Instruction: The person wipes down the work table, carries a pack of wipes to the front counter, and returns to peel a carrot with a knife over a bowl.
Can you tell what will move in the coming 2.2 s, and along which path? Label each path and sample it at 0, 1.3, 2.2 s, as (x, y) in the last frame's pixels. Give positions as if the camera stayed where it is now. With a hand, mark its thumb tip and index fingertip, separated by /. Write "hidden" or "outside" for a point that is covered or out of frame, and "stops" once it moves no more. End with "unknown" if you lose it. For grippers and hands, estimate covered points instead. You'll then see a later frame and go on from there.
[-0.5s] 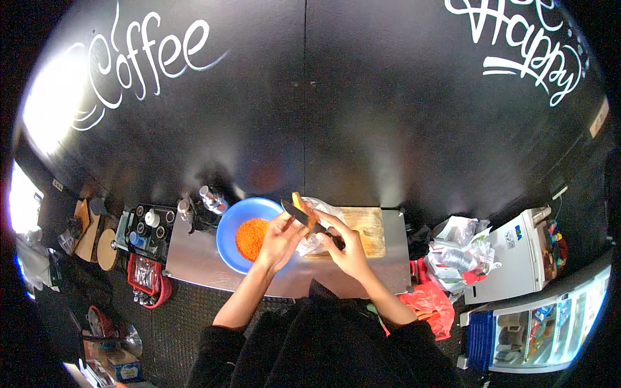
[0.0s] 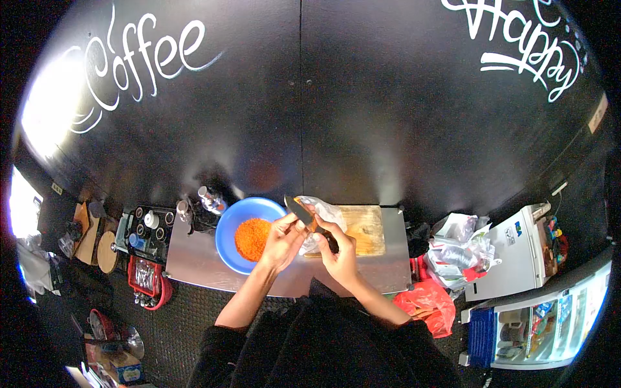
orange carrot: (306, 210) (279, 225) (312, 216)
left hand: (304, 223)/(310, 209) (273, 228)/(282, 219) (310, 225)/(313, 211)
right hand: (317, 234)/(319, 219) (308, 220)/(308, 217) (333, 241)/(325, 210)

